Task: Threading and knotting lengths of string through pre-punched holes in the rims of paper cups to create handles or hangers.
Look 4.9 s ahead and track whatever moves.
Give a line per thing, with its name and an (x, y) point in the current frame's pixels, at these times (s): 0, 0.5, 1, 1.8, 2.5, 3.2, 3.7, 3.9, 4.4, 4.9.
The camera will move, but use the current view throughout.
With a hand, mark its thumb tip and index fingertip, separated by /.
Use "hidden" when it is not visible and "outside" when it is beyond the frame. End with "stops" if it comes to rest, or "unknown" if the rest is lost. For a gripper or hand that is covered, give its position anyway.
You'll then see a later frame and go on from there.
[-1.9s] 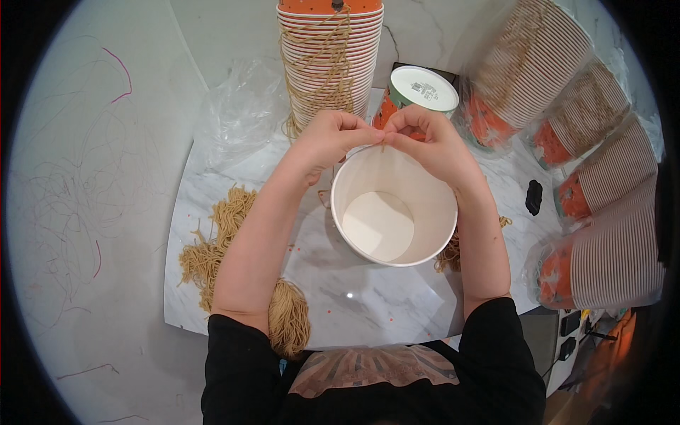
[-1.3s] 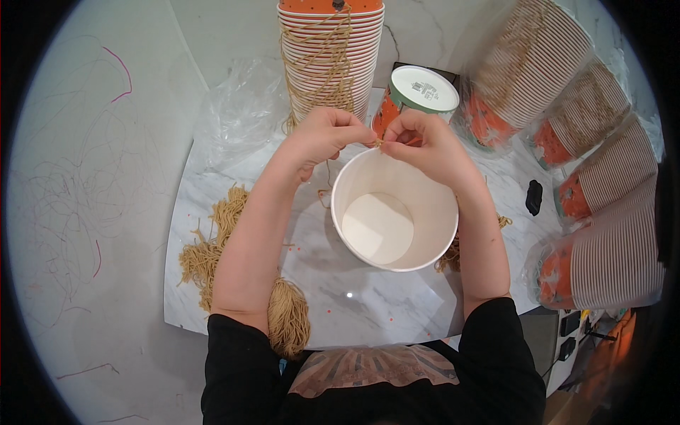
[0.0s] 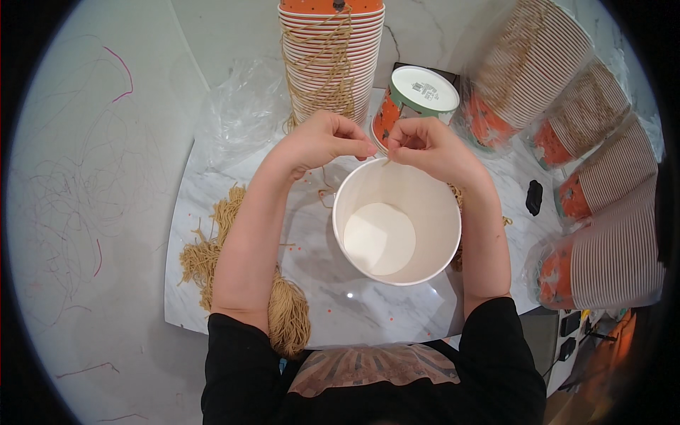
orange paper cup with white interior: (396, 221) (395, 223) (395, 223) (393, 220) (395, 223) (394, 226) (394, 226) (390, 227) (384, 231) (385, 231)
length of tan string: (325, 171) (319, 163) (323, 167) (360, 134) (337, 150) (344, 145) (349, 146) (341, 151) stops
left hand: (372, 152)/(369, 152) (366, 134)/(367, 138) (368, 132)/(366, 141) (371, 121)/(366, 124) (363, 142)/(359, 137) (373, 141)/(369, 139) (375, 127)/(373, 127) (372, 128)/(369, 129) (373, 120)/(370, 109) (368, 116)/(357, 104)
right hand: (394, 155)/(399, 157) (379, 153)/(385, 158) (378, 152)/(384, 156) (384, 151)/(390, 155) (382, 152)/(387, 155) (381, 157)/(384, 159) (381, 157)/(386, 159) (378, 145)/(382, 150) (375, 140)/(373, 143) (372, 149)/(372, 153)

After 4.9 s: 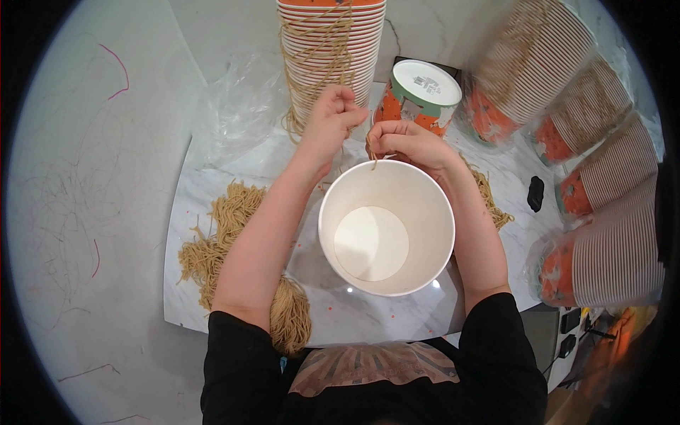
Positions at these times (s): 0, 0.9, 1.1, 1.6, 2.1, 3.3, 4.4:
orange paper cup with white interior: (387, 227) (378, 224) (380, 219) (371, 229) (365, 225) (352, 191) (352, 191)
length of tan string: (343, 148) (347, 134) (347, 132) (359, 132) (378, 133) (416, 142) (417, 146)
left hand: (368, 110)/(357, 98) (351, 102)/(337, 99) (344, 100)/(330, 95) (366, 113)/(353, 103) (365, 154)/(346, 135) (395, 153)/(395, 105) (388, 146)/(380, 161)
right hand: (373, 144)/(373, 148) (359, 145)/(356, 152) (361, 144)/(358, 149) (361, 151)/(360, 159) (389, 103)/(375, 118) (442, 147)/(455, 170) (415, 153)/(416, 148)

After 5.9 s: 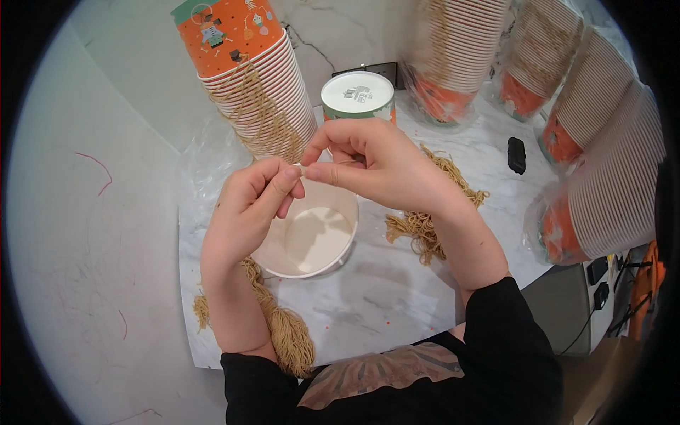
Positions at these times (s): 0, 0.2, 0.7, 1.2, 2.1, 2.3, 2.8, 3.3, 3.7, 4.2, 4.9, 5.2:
orange paper cup with white interior: (305, 223) (305, 223) (305, 223) (318, 211) (321, 224) (324, 216) (328, 208) (295, 202) (323, 207) (330, 227) (341, 258) (347, 263)
length of tan string: (335, 163) (336, 168) (381, 127) (346, 182) (321, 170) (321, 170) (322, 170) (322, 170) (316, 167) (323, 179) (304, 181) (275, 220)
left hand: (297, 166)/(299, 194) (298, 168)/(302, 196) (316, 261)/(314, 240) (299, 215)/(303, 198) (294, 179)/(310, 161) (293, 171)/(313, 153) (314, 166)/(325, 158) (304, 175)/(302, 179) (306, 177)/(307, 182) (317, 178)/(321, 183) (296, 172)/(297, 175) (277, 173)/(283, 148)
right hand: (318, 173)/(324, 169) (324, 182)/(323, 173) (359, 143)/(359, 139) (355, 174)/(355, 164) (327, 177)/(327, 164) (325, 167)/(325, 155) (328, 164)/(328, 151) (340, 169)/(340, 158) (323, 168)/(320, 158) (331, 186)/(331, 175) (337, 198)/(328, 191) (335, 200)/(329, 197)

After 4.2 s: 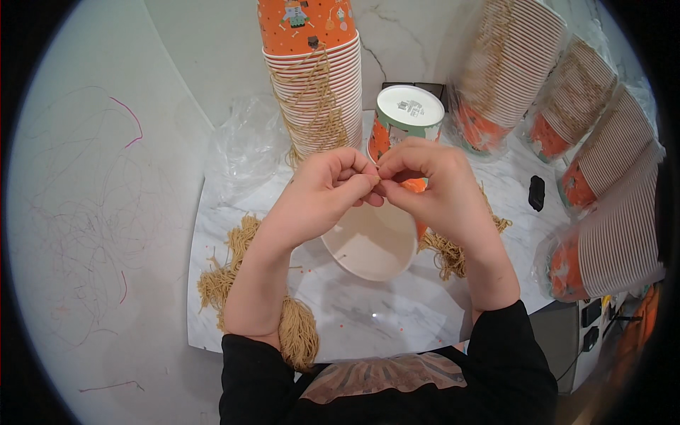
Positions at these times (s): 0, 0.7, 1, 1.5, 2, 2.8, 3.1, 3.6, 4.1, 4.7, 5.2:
orange paper cup with white interior: (374, 225) (378, 257) (383, 262) (375, 269) (377, 268) (376, 267) (374, 266) (372, 262) stops
length of tan string: (379, 178) (360, 177) (324, 209) (318, 250) (328, 257) (333, 261) (333, 259) (331, 252) stops
left hand: (375, 176)/(376, 182) (355, 166)/(353, 169) (346, 162)/(348, 140) (322, 190)/(326, 157) (354, 188)/(365, 178) (342, 203)/(338, 197) (350, 194)/(343, 190) (353, 188)/(344, 187) (349, 191)/(344, 187) (349, 191)/(342, 187) (353, 194)/(351, 192)
right hand: (386, 186)/(387, 176) (388, 198)/(382, 191) (381, 202)/(375, 197) (372, 208)/(369, 205) (373, 208)/(370, 204) (370, 189)/(369, 188) (370, 189)/(373, 187) (363, 190)/(363, 186) (365, 189)/(362, 177) (365, 188)/(362, 177) (367, 188)/(368, 178)

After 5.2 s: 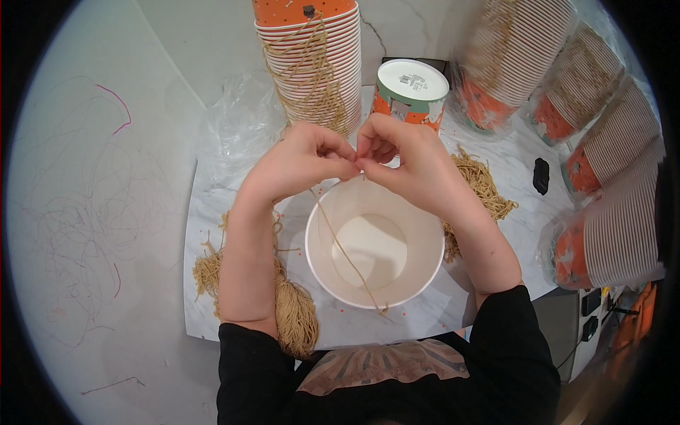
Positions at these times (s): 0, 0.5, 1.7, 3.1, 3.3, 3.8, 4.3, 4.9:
orange paper cup with white interior: (375, 242) (374, 238) (369, 230) (376, 211) stops
length of tan string: (334, 233) (335, 227) (335, 222) (343, 212) stops
left hand: (353, 171)/(350, 169) (355, 155)/(352, 161) (353, 151)/(353, 149) (373, 132)/(373, 125) (372, 130)/(372, 123) (373, 134)/(371, 126) (368, 134)/(362, 127) (364, 139)/(360, 132)
right hand: (367, 164)/(369, 153) (357, 180)/(377, 167) (366, 160)/(368, 153) (386, 129)/(388, 128) (383, 129)/(385, 128) (385, 132)/(386, 132) (376, 134)/(380, 135) (378, 134)/(377, 138)

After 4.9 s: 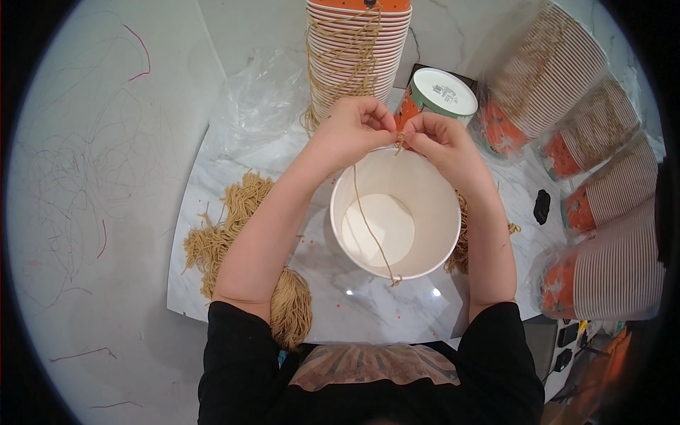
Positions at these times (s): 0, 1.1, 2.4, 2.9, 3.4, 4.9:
orange paper cup with white interior: (395, 214) (393, 218) (389, 224) (389, 226) (390, 234) (389, 233)
left hand: (393, 138)/(390, 131) (398, 131)/(390, 145) (385, 138)/(376, 147) (391, 153)/(390, 151) (383, 159)/(382, 160) (391, 142)/(387, 143)
right hand: (408, 136)/(405, 140) (405, 138)/(403, 143) (402, 157)/(407, 156) (402, 158)/(405, 158) (404, 169)/(408, 169) (392, 152)/(395, 157)

